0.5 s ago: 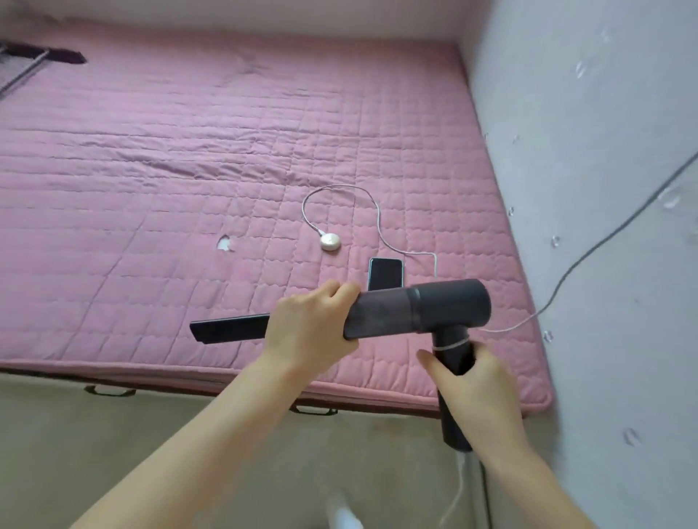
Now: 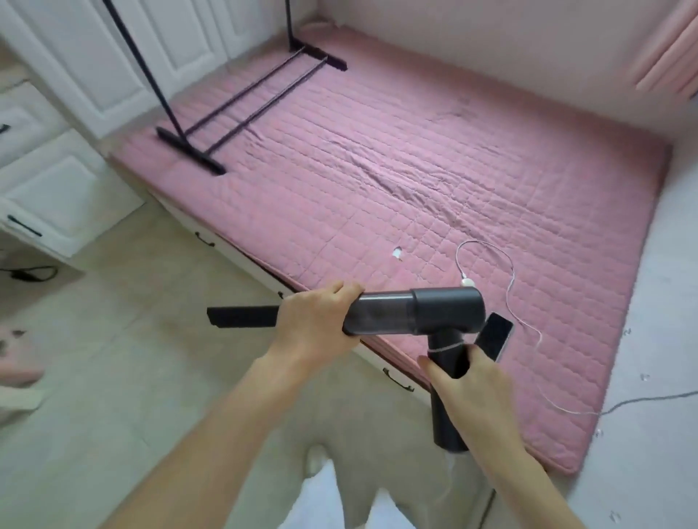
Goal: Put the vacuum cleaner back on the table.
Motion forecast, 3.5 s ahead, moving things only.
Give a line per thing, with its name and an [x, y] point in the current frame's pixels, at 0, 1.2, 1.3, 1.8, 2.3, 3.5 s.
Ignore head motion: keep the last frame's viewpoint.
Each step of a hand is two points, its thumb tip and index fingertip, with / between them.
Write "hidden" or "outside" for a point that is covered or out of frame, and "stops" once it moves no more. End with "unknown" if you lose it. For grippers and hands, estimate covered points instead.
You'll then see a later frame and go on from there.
black handheld vacuum cleaner: [406, 312] outside outside outside outside outside
left hand: [349, 341]/[350, 304] outside outside outside outside outside
right hand: [423, 356]/[444, 363] outside/[8, 143] outside outside outside outside

